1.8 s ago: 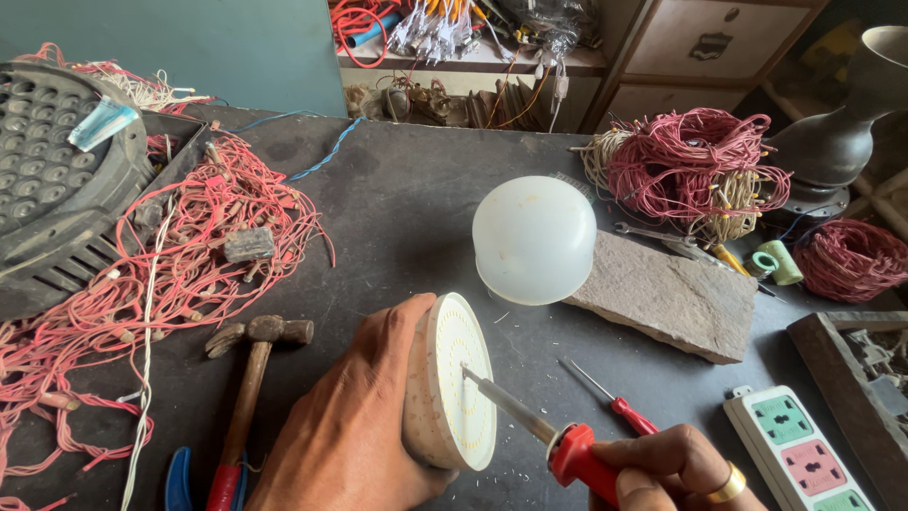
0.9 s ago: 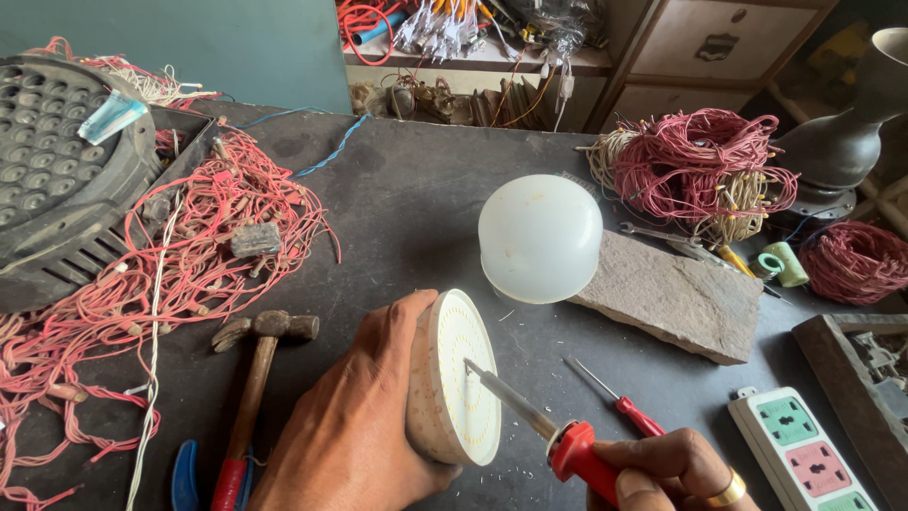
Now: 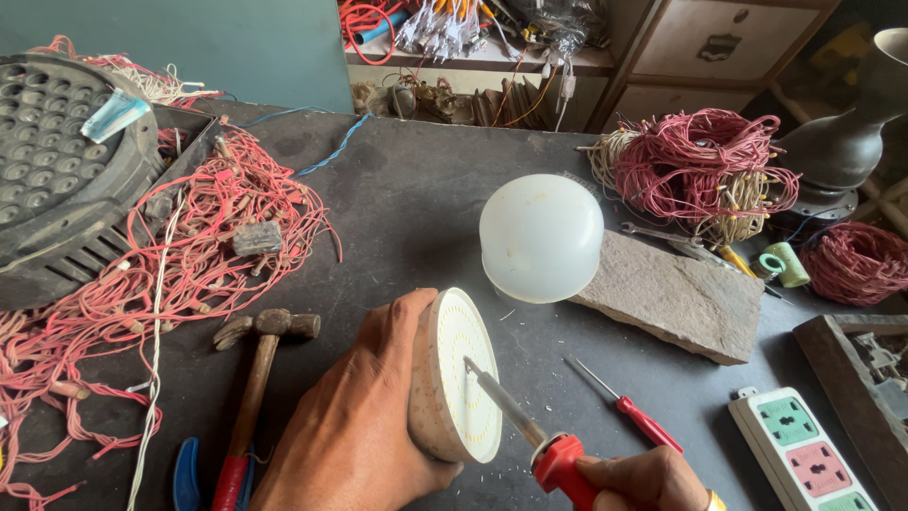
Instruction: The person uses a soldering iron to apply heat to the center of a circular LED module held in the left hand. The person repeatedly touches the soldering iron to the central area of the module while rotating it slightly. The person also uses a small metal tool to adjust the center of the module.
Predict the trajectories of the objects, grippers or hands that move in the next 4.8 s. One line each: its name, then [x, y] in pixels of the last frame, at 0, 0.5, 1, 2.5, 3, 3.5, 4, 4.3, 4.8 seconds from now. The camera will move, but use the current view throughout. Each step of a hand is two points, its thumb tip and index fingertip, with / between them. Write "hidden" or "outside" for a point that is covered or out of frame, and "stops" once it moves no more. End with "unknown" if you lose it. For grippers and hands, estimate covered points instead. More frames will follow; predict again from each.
red-handled soldering iron: [556, 461] [607, 431] [740, 335] [579, 441] [625, 423] [763, 382] [701, 358] [709, 350] [820, 324]
left hand: [457, 459]/[431, 286] [458, 455]/[428, 280] [449, 469]/[414, 276] [457, 441]/[423, 277] [458, 446]/[421, 276] [435, 442]/[409, 277] [452, 455]/[411, 271] [455, 463]/[418, 273] [456, 451]/[418, 274]
right hand: [613, 468]/[613, 481] [669, 449]/[672, 442] [796, 354]/[775, 353] [641, 449]/[638, 459] [677, 436]/[683, 458] [806, 383]/[794, 399] [738, 362]/[725, 377] [746, 357]/[737, 370] [887, 355]/[850, 361]

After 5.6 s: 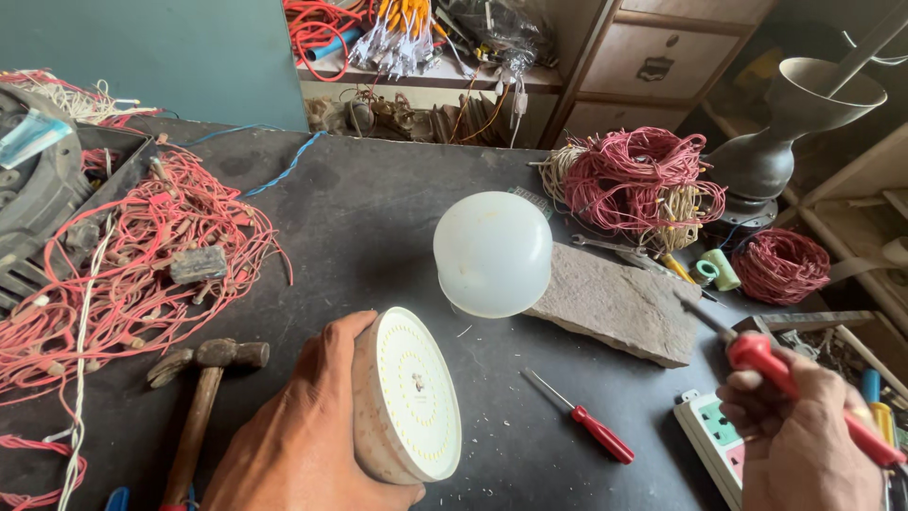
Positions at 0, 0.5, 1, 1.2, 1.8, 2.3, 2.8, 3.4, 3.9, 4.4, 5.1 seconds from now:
red-handled soldering iron: [749, 352] [667, 350] [701, 385] [701, 395] [559, 445] [528, 463] [525, 468] [522, 468] [515, 472] [521, 478] [506, 480]
right hand: [799, 364]/[763, 347] [695, 361]/[680, 365] [750, 386]/[736, 402] [729, 398]/[711, 407] [634, 458]/[607, 444] [598, 465]/[571, 458] [593, 469]/[571, 463] [590, 477]/[568, 466] [581, 484]/[563, 471] [577, 479]/[571, 476] [563, 488]/[549, 482]

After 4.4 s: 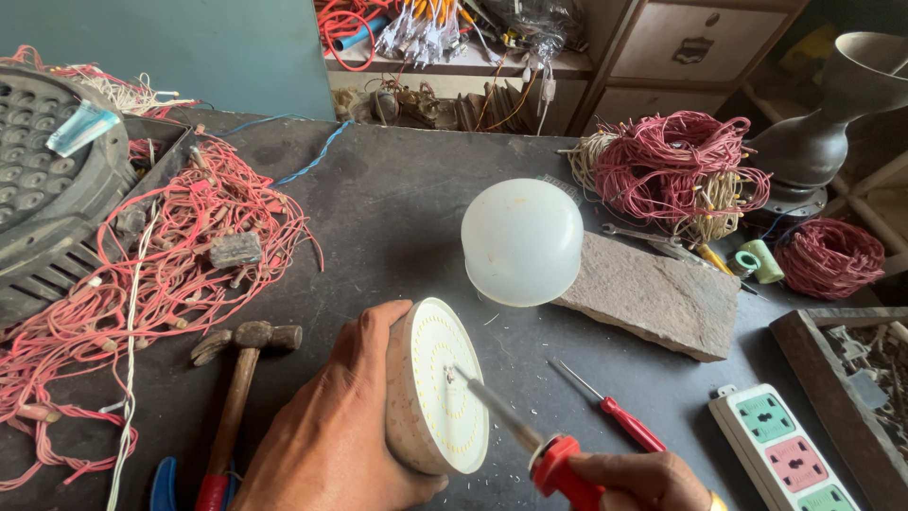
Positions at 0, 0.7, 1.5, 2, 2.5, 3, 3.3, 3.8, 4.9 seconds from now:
round LED bulb module: [438, 386] [438, 385] [437, 386] [435, 388] [449, 391] [474, 412] [479, 413] [482, 411] [482, 422]
red-handled soldering iron: [553, 464] [537, 465] [612, 400] [780, 311] outside outside stops
left hand: [436, 467]/[399, 295] [443, 466]/[402, 295] [434, 466]/[399, 290] [431, 480]/[395, 295] [449, 478]/[414, 297] [479, 507]/[443, 303] outside/[451, 312] [491, 501]/[465, 312] [489, 498]/[474, 320]
right hand: [609, 468]/[604, 465] [594, 476]/[579, 469] [688, 419]/[654, 414] [893, 323]/[793, 322] outside [529, 434]/[519, 390] [513, 422]/[501, 392] [514, 430]/[503, 405] [498, 412]/[511, 419]

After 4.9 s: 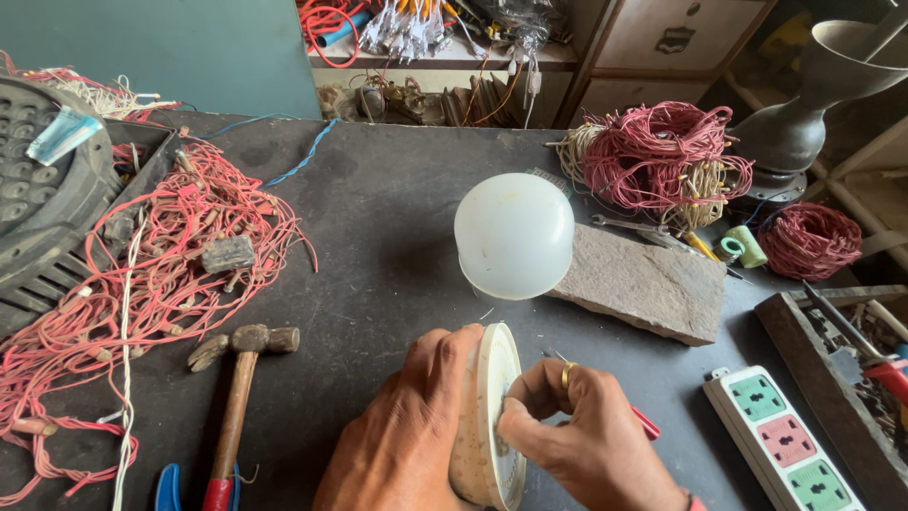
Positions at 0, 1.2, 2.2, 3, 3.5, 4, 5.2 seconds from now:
round LED bulb module: [487, 416] [488, 415] [487, 405] [460, 384] [439, 408] [451, 412] [461, 415]
small red screwdriver: [613, 399] [613, 399] [613, 399] [573, 403] [559, 411] [563, 402] [562, 404]
left hand: [496, 490]/[475, 316] [487, 492]/[467, 323] [494, 488]/[453, 313] [469, 474]/[400, 296] [424, 320]/[412, 320] [454, 317]/[422, 318] [463, 318]/[429, 330]
right hand: [501, 406]/[513, 412] [505, 401]/[513, 412] [538, 408]/[537, 366] [539, 383]/[541, 397] [501, 414]/[504, 379] [566, 422]/[545, 377] [556, 420]/[537, 368]

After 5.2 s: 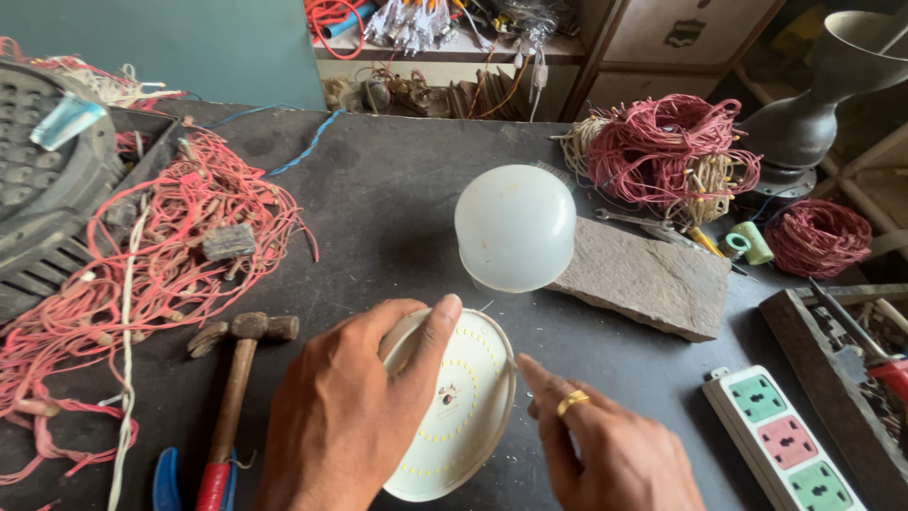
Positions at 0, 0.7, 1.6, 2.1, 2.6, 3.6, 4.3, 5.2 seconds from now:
round LED bulb module: [447, 403] [434, 413] [441, 383] [431, 396] [434, 371] [430, 398] [422, 417] [431, 384]
small red screwdriver: [546, 393] [541, 384] [530, 352] [538, 362] [505, 405] [505, 409] [497, 422] [548, 454]
left hand: [448, 306]/[417, 319] [448, 317]/[413, 324] [447, 272]/[416, 307] [449, 287]/[413, 315] [406, 255]/[401, 303] [439, 288]/[421, 321] [450, 310]/[436, 330] [421, 268]/[408, 313]
right hand: [543, 410]/[526, 359] [538, 399]/[510, 372] [527, 357]/[506, 318] [537, 380]/[507, 349] [488, 417]/[481, 392] [475, 417]/[483, 411] [469, 429]/[476, 433] [546, 476]/[519, 459]

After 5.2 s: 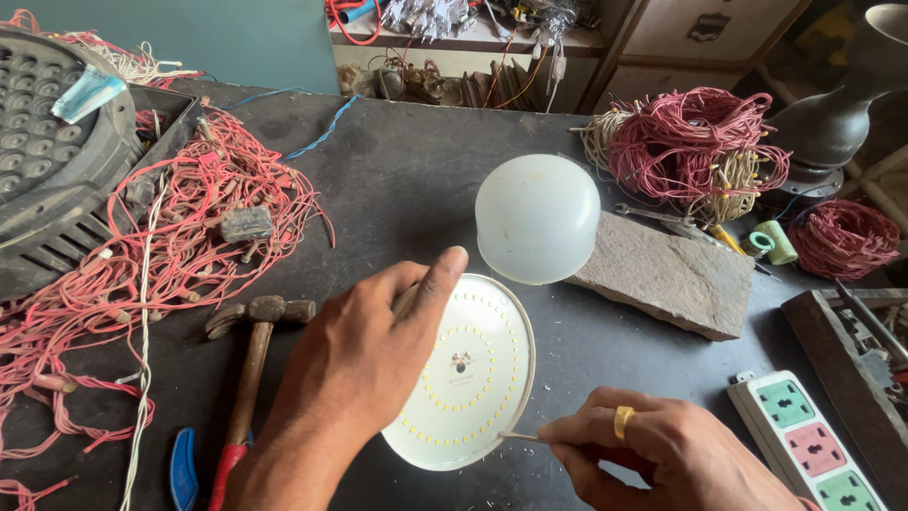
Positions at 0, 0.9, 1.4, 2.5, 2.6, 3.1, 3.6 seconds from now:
round LED bulb module: [460, 370] [461, 365] [465, 369] [499, 390] [502, 381] [469, 381] [477, 375]
small red screwdriver: [575, 446] [529, 456] [524, 460] [588, 363] [589, 360] [584, 377] [583, 386]
left hand: [456, 253]/[436, 298] [468, 257]/[440, 288] [471, 270]/[441, 287] [511, 253]/[460, 309] [492, 283]/[467, 304] [457, 283]/[462, 302] [437, 234]/[452, 267]
right hand: [572, 467]/[544, 449] [531, 477]/[505, 456] [518, 472]/[496, 453] [564, 362]/[567, 333] [557, 353]/[562, 331] [555, 374]/[547, 350] [556, 373]/[555, 384]

